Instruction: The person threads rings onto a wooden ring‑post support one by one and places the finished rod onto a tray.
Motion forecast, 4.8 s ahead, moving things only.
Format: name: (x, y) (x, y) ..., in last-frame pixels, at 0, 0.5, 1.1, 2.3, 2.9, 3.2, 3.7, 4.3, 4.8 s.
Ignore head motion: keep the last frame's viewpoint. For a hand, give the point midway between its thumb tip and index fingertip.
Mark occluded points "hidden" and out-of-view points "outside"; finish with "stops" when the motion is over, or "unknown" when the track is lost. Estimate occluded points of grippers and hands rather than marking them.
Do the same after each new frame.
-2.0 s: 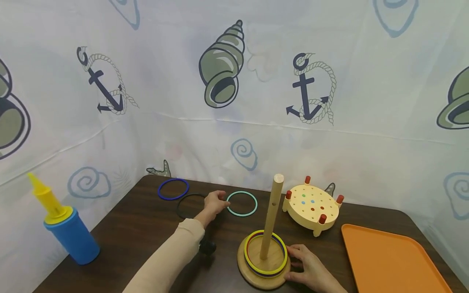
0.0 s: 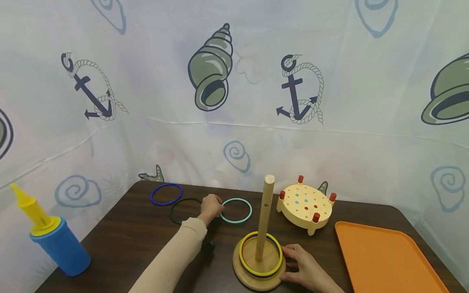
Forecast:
mint green ring: (236, 211) (235, 209) (237, 200) (252, 177) (265, 208) (261, 234) (260, 250) stops
left hand: (217, 205) (215, 206) (216, 200) (229, 179) (239, 202) (237, 224) (238, 236) stops

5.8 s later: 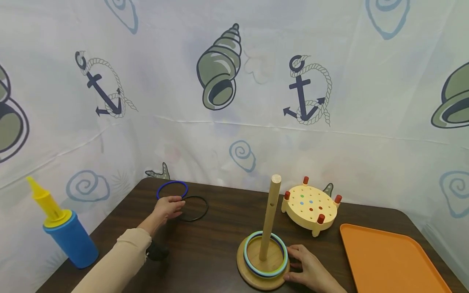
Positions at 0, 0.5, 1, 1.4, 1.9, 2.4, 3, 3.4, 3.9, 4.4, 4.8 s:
black ring: (193, 208) (193, 208) (192, 209) (192, 209) (192, 211) (192, 212) (199, 208) (211, 200) (230, 189) (250, 185) (266, 189)
left hand: (177, 201) (171, 205) (172, 207) (171, 208) (171, 209) (171, 211) (179, 207) (191, 199) (210, 187) (227, 180) (241, 182)

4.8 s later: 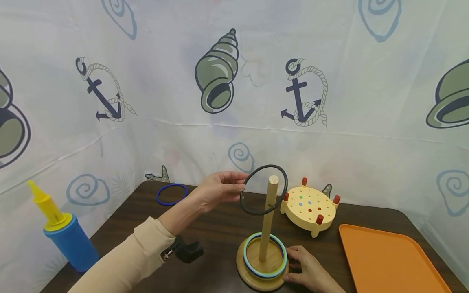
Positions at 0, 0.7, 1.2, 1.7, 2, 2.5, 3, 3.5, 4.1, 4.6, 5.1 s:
black ring: (264, 190) (263, 237) (264, 250) stops
left hand: (240, 183) (241, 224) (242, 233) (246, 236) (245, 237) (234, 230) (209, 210) (180, 196) (161, 193) (154, 194) (154, 195)

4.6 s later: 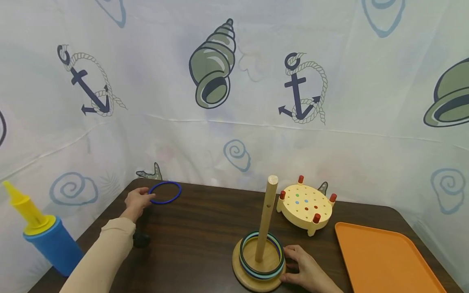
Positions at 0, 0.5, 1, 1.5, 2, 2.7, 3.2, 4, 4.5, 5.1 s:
blue ring: (165, 193) (165, 192) (165, 193) (166, 194) (166, 196) (166, 199) (169, 195) (193, 187) (217, 180) (241, 173)
left hand: (145, 193) (146, 194) (146, 195) (147, 196) (145, 199) (142, 202) (148, 200) (174, 189) (197, 180) (219, 172)

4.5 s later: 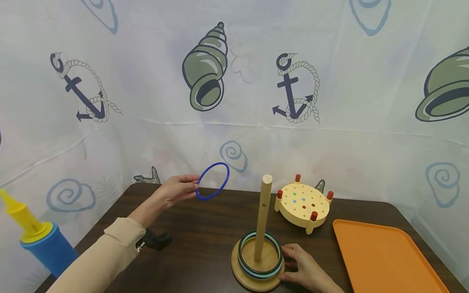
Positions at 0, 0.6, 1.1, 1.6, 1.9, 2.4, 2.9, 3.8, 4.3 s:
blue ring: (213, 181) (236, 173) (253, 183) (260, 210) (259, 233) (260, 246) (260, 250) stops
left hand: (193, 182) (215, 173) (230, 179) (237, 202) (236, 222) (238, 234) stops

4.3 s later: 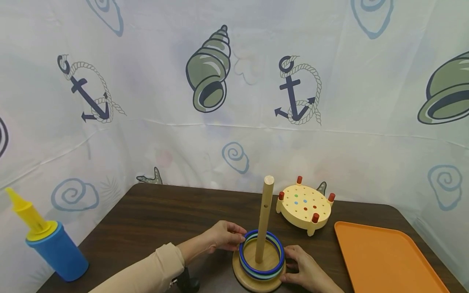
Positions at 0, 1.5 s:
left hand: (240, 236) (258, 232)

